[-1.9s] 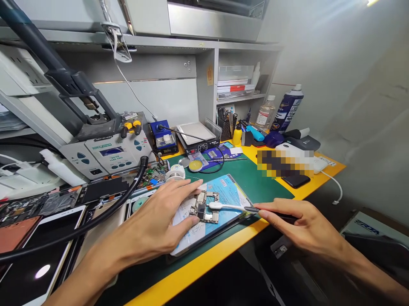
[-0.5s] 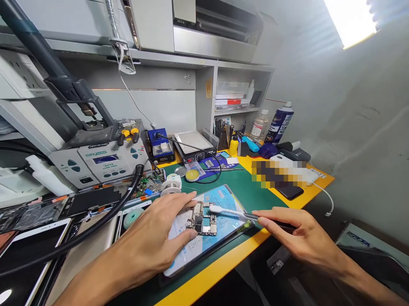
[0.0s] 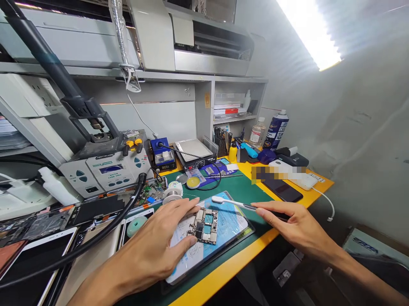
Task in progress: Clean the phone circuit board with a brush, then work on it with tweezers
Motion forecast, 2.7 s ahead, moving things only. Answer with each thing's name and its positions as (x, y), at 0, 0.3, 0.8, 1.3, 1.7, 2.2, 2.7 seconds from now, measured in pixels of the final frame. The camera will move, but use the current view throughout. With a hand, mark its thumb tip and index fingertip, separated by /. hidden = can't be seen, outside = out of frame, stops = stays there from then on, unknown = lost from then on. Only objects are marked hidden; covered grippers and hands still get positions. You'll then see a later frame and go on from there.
white and gray toothbrush: (247, 207) (254, 205) (254, 218) (237, 208) (235, 215) (223, 216) (219, 213)
left hand: (190, 235)/(198, 200) (200, 235)/(195, 202) (197, 248)/(197, 211) (196, 244)/(193, 209) (194, 247)/(188, 212) (235, 292)/(219, 253) (238, 292)/(218, 249)
right hand: (256, 210)/(249, 207) (269, 210)/(260, 205) (269, 222)/(260, 217) (249, 209)/(240, 205) (250, 215)/(242, 212) (237, 217)/(228, 213) (234, 215)/(226, 212)

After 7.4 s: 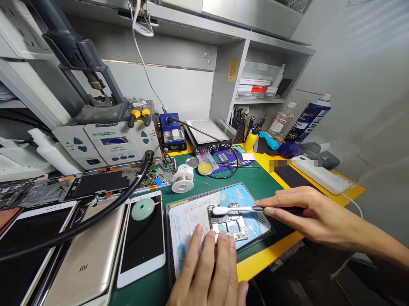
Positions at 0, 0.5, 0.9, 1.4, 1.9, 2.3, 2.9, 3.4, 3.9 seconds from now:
white and gray toothbrush: (251, 209) (254, 207) (258, 210) (260, 210) (254, 207) (252, 198) (258, 207) (254, 202) (263, 218)
left hand: (242, 274)/(233, 243) (248, 283)/(236, 246) (249, 280)/(235, 242) (255, 291)/(236, 246) (253, 284)/(239, 244) (251, 284)/(237, 241) (253, 285)/(238, 241) (252, 282)/(239, 244) (249, 282)/(238, 242)
right hand: (269, 214)/(255, 208) (266, 211)/(252, 205) (277, 217)/(260, 207) (276, 216)/(261, 208) (269, 211)/(254, 204) (267, 206)/(252, 198) (270, 211)/(256, 204) (277, 210)/(260, 203) (280, 222)/(263, 214)

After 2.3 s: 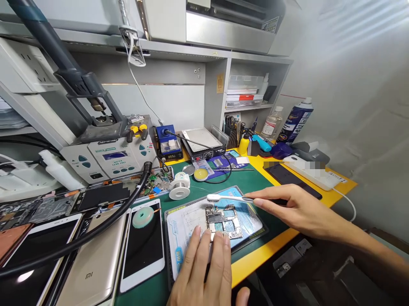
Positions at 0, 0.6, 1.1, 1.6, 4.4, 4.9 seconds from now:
white and gray toothbrush: (242, 199) (249, 207) (244, 203) (253, 218) hidden hidden
right hand: (255, 205)/(243, 199) (258, 210)/(247, 205) (265, 209)/(250, 203) (268, 219)/(254, 214) unknown

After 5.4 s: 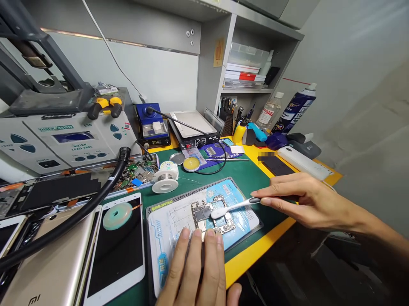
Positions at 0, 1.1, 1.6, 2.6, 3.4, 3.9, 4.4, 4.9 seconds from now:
white and gray toothbrush: (249, 202) (252, 213) (245, 214) (242, 223) (254, 221) (250, 220) (253, 218) (260, 227)
left hand: (235, 276)/(221, 238) (243, 283)/(226, 246) (243, 280)/(228, 246) (243, 282)/(228, 247) (243, 280)/(228, 244) (243, 279)/(229, 244) (239, 277)/(229, 242) (239, 277)/(226, 238)
right hand: (266, 202)/(251, 197) (272, 224)/(253, 216) (266, 225)/(247, 214) (261, 231)/(243, 226) (272, 227)/(252, 218) (270, 228)/(251, 219) (277, 226)/(256, 215) (288, 233)/(267, 223)

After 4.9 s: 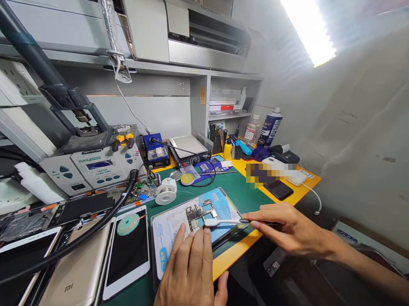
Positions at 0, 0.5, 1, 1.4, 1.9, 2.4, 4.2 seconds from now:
white and gray toothbrush: (239, 222) (233, 201) (229, 198) (240, 192) (254, 197) (255, 200) hidden
phone circuit board: (202, 216) (201, 216) (201, 216) (202, 221) (202, 222) (175, 185) (151, 220)
left hand: (223, 262)/(211, 230) (223, 262)/(211, 229) (226, 264)/(212, 229) (200, 247)/(203, 224) (197, 230)/(204, 212) (168, 188)/(171, 173) (120, 232)/(165, 183)
right hand: (259, 223)/(245, 219) (244, 203)/(234, 199) (238, 202)/(227, 198) (250, 194)/(240, 191) (267, 203)/(255, 200) (268, 205)/(252, 203) unknown

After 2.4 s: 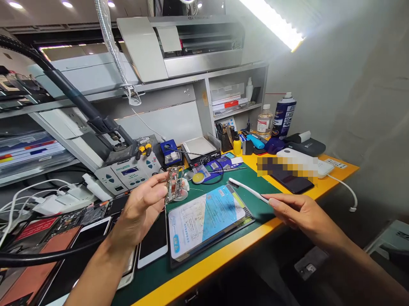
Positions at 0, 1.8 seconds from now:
phone circuit board: (175, 184) (152, 211)
left hand: (166, 187)/(174, 174) (129, 218)/(165, 183)

